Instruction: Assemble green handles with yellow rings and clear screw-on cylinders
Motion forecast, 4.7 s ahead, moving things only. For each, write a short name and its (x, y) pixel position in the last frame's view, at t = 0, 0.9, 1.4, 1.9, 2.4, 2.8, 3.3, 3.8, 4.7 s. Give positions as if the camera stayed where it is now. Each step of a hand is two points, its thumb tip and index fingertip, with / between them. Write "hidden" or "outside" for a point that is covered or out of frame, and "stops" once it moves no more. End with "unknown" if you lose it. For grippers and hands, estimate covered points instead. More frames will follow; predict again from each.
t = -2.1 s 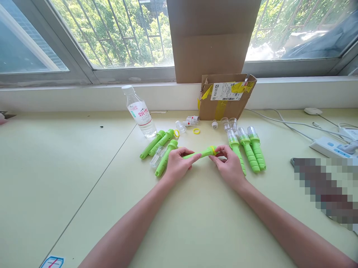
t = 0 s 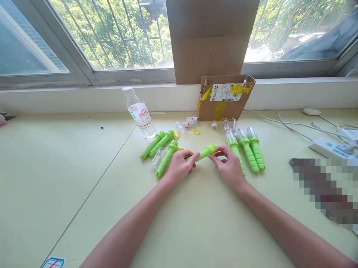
left hand: (201, 154)/(197, 165) (204, 158)/(195, 167) (206, 162)/(198, 160) (204, 160)/(198, 163) (203, 158)/(199, 165) (202, 156)/(198, 168) (204, 160)/(198, 160) stops

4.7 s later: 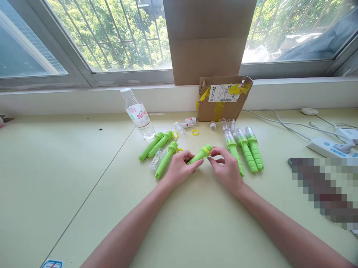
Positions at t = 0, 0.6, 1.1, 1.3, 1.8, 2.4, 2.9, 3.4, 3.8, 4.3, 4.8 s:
green plastic handle: (199, 156) (200, 156) (199, 157) (198, 157) (198, 157) (198, 158) (197, 158) (197, 158) (196, 160) (195, 162) (194, 163)

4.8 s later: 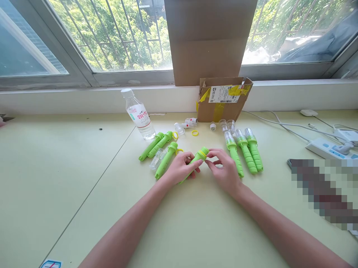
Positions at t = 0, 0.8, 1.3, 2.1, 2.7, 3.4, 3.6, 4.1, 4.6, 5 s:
left hand: (204, 161)/(195, 166) (206, 164)/(195, 163) (203, 156)/(202, 167) (199, 151)/(201, 161) stops
right hand: (209, 160)/(207, 159) (208, 160)/(206, 160) (207, 160)/(206, 159) (210, 156)/(210, 150) (210, 155)/(208, 152) (211, 156)/(206, 149) (211, 153)/(206, 146) (210, 148)/(207, 141) (209, 142)/(206, 134) (207, 137)/(205, 127)

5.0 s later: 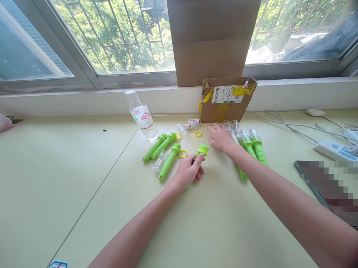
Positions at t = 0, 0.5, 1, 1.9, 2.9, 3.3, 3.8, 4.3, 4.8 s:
small white light insert: (213, 131) (208, 136) (205, 140) (208, 143) (212, 147) (214, 148) (210, 141) stops
clear screw-on cylinder: (227, 124) (227, 124) (227, 124) (227, 124) (227, 124) (227, 124) (227, 124) (225, 125) (216, 126)
left hand: (204, 155)/(205, 164) (204, 155)/(204, 164) (204, 155)/(205, 164) (205, 155)/(205, 163) (207, 159)/(206, 168) (209, 162)/(207, 170) (206, 157)/(205, 165) stops
right hand: (211, 137)/(208, 128) (209, 134)/(206, 126) (205, 139)/(202, 134) (209, 140)/(207, 131) (210, 144)/(206, 140) (207, 145)/(209, 148) (220, 128)/(219, 129) (223, 131)/(223, 130) (217, 134)/(210, 131)

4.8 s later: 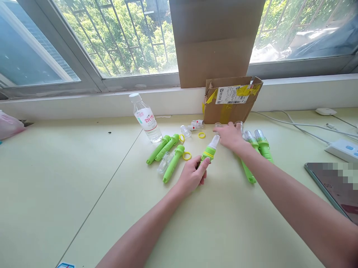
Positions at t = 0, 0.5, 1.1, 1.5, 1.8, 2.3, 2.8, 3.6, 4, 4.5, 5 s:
green plastic handle: (202, 166) (201, 166) (203, 167) (202, 167) (203, 167) (203, 168) (205, 170) (203, 176) (207, 178) (205, 177) (208, 184)
yellow ring: (208, 155) (208, 155) (209, 155) (209, 156) (209, 157) (210, 158) (213, 159) (212, 157) (215, 160) (211, 158) (218, 163)
small white light insert: (215, 142) (214, 142) (215, 143) (215, 145) (215, 147) (217, 147) (219, 149) (218, 146) (220, 150) (216, 147) hidden
clear screw-on cylinder: (220, 127) (227, 127) (217, 139) (216, 144) (217, 146) (218, 147) (220, 149) (219, 145) (222, 147) (218, 144) (227, 152)
left hand: (210, 159)/(210, 166) (211, 159)/(211, 167) (212, 159)/(210, 168) (212, 160)/(211, 169) (213, 161)/(210, 171) (214, 162)/(211, 171) (216, 164)/(212, 173) (214, 159)/(216, 170) (219, 162)/(218, 173) (219, 163)/(210, 172) (224, 169)/(214, 181)
right hand: (222, 136)/(215, 132) (226, 120)/(233, 125) (213, 133)/(213, 133) (215, 136)/(210, 135) (213, 137)/(211, 139) (212, 136)/(214, 142) (214, 139)/(221, 147) (219, 141)/(210, 134) (209, 141)/(211, 142) (215, 140)/(208, 134) (218, 132)/(230, 144)

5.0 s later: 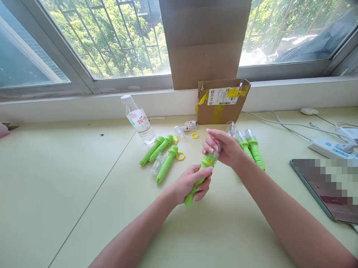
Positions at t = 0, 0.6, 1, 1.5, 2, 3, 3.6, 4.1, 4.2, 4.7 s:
green plastic handle: (199, 182) (199, 185) (204, 177) (203, 178) (201, 183) (201, 188) (198, 176) (203, 181) (202, 182) (199, 179)
yellow ring: (208, 162) (209, 164) (209, 164) (208, 164) (209, 163) (211, 166) (205, 165) (207, 172) (208, 171) (202, 173)
clear screw-on cylinder: (214, 151) (214, 153) (214, 151) (213, 153) (214, 152) (218, 152) (213, 157) (212, 163) (213, 162) (208, 168)
left hand: (213, 168)/(204, 179) (213, 168)/(206, 180) (216, 170)/(207, 178) (215, 171)/(206, 179) (217, 171)/(206, 181) (217, 172)/(210, 180) (201, 175)/(200, 174) (219, 186)/(205, 188) (212, 182)/(201, 184) (206, 176)/(199, 182)
right hand: (206, 132)/(218, 143) (211, 128)/(224, 143) (206, 132)/(219, 141) (207, 133)/(220, 142) (210, 133)/(225, 143) (213, 127)/(228, 142) (209, 130)/(226, 144) (206, 136)/(228, 148) (206, 136)/(228, 148) (204, 134)/(220, 156)

